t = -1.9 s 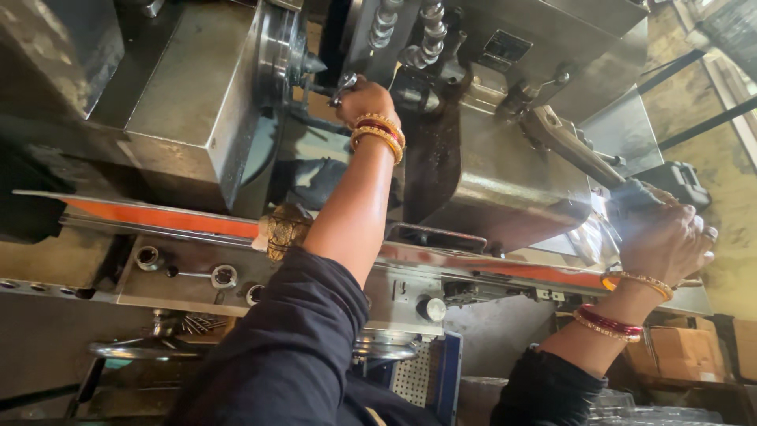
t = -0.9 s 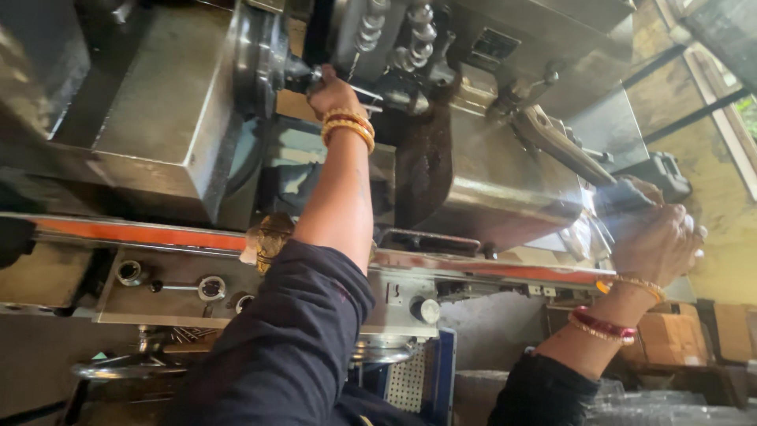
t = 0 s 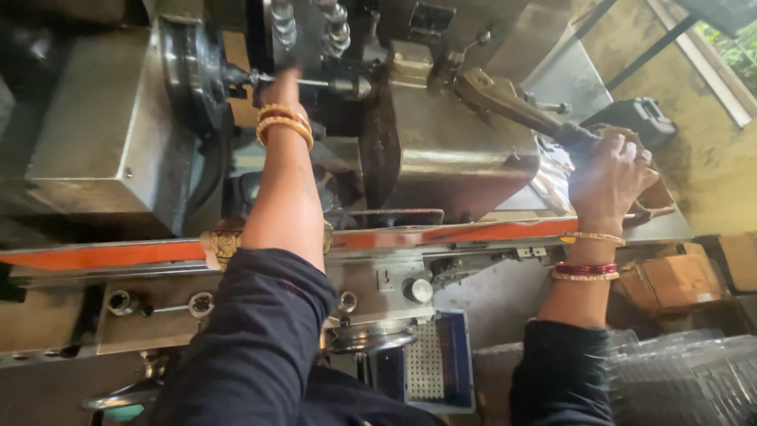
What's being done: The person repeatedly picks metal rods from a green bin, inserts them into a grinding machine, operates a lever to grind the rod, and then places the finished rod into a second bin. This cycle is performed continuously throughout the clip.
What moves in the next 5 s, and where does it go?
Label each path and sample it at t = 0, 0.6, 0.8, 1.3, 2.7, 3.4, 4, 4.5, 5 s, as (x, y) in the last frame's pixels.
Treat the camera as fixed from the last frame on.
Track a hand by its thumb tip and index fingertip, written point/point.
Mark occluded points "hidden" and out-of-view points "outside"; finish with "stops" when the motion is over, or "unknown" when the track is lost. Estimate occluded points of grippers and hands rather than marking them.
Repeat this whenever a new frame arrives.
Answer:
round steel driving clamp: hidden outside outside outside (80, 351) (124, 368) (93, 403) outside outside
small metal hex key: hidden hidden hidden (166, 374) hidden (171, 379) (175, 414) outside hidden
small control lever with black ball knob: (168, 309) (168, 309) (158, 325) outside stops
left hand: (295, 65)/(291, 80) (43, 409)/(6, 425) outside outside outside outside outside outside outside
right hand: (588, 150)/(609, 139) (253, 374)/(223, 368) (190, 323)/(170, 317) (165, 377)/(144, 381) (101, 347)/(107, 347) (143, 363)/(147, 365) (113, 394)/(120, 398) outside outside

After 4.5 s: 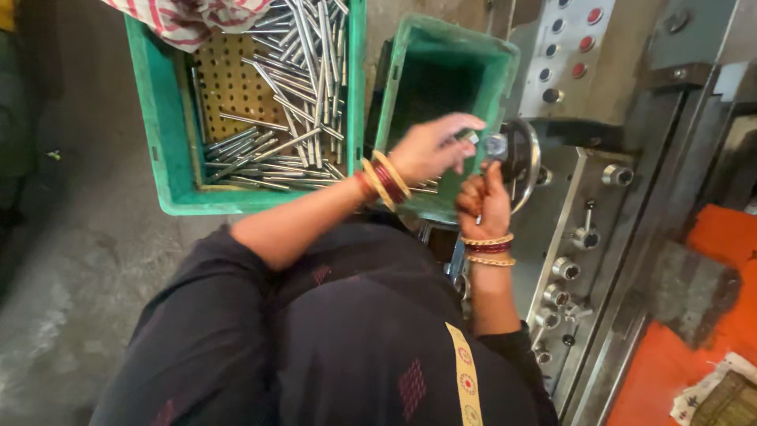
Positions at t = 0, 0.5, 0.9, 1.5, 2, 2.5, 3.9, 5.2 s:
thin steel rod: (466, 136) (505, 148) (437, 133) (420, 167) (534, 242) (588, 299) (643, 343) hidden
round steel driving clamp: (496, 147) (511, 154) (494, 187) (461, 213) (534, 242) (588, 299) (643, 343) outside
small metal hex key: (483, 201) hidden hidden hidden (639, 389) outside outside hidden
left hand: (469, 145)/(478, 127) (510, 139)/(508, 120) (503, 194)/(501, 175) (477, 220)/(460, 208) (551, 260)/(538, 242) (605, 319)/(599, 298) (654, 364)/(647, 341) outside
right hand: (500, 163)/(486, 167) (532, 171)/(530, 168) (496, 189)/(467, 202) (522, 275)/(511, 276) (634, 384)/(624, 377) outside outside outside

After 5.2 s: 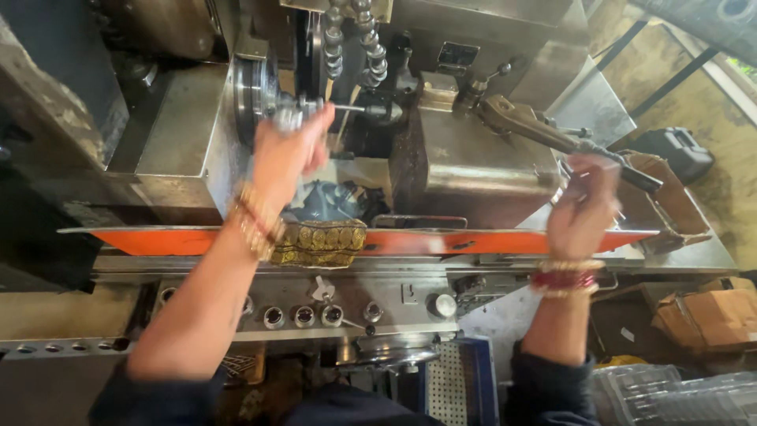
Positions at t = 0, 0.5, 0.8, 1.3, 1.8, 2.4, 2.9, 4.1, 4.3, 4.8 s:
long metal tailstock lever with dark grip: (562, 142) (552, 139) (548, 134) (544, 139) (540, 133) (534, 138) (537, 131) (503, 141) hidden hidden
thin steel rod: (343, 108) hidden hidden hidden hidden hidden (346, 127) hidden hidden hidden
round steel driving clamp: (289, 117) hidden hidden hidden hidden (314, 98) (304, 101) hidden hidden hidden
round steel driving clamp: (301, 97) (301, 97) (311, 98) (311, 106) (311, 99) hidden hidden hidden hidden outside
left hand: (327, 122)/(319, 150) (356, 106)/(357, 108) (345, 93)/(343, 99) (340, 91)/(344, 102) (337, 88)/(337, 98) (323, 76)/(327, 81) (313, 95)/(317, 100) (342, 154)/(328, 129) (228, 196)/(207, 188) outside
right hand: (576, 180)/(573, 164) (603, 168)/(620, 162) (614, 173)/(619, 167) (606, 179)/(610, 171) (610, 181)/(610, 172) (601, 182)/(612, 177) (603, 171)/(612, 168) (377, 285)/(367, 267) (291, 320)/(277, 307) (203, 294)/(198, 284)

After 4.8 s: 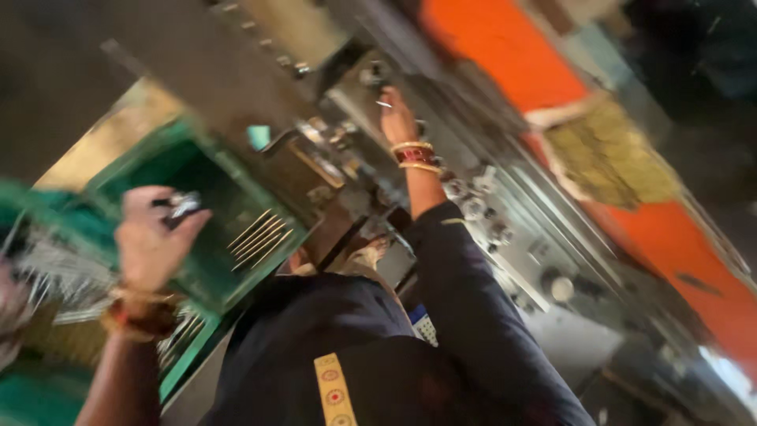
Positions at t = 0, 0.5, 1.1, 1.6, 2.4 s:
round steel driving clamp: (182, 205) (274, 257) (316, 259) (324, 229) (424, 182)
small metal hex key: (384, 104) (328, 264) (351, 298) (384, 273) (428, 239)
small control lever with black ball knob: (402, 118) (320, 208) stops
left hand: (205, 213)/(165, 197) (287, 258)/(271, 249) (324, 266)/(308, 248) (331, 230)/(321, 228) (65, 309)/(63, 300)
right hand: (386, 101)/(389, 88) (342, 256)/(339, 255) (336, 249)/(330, 256) (348, 222)/(345, 217) (434, 194)/(427, 197)

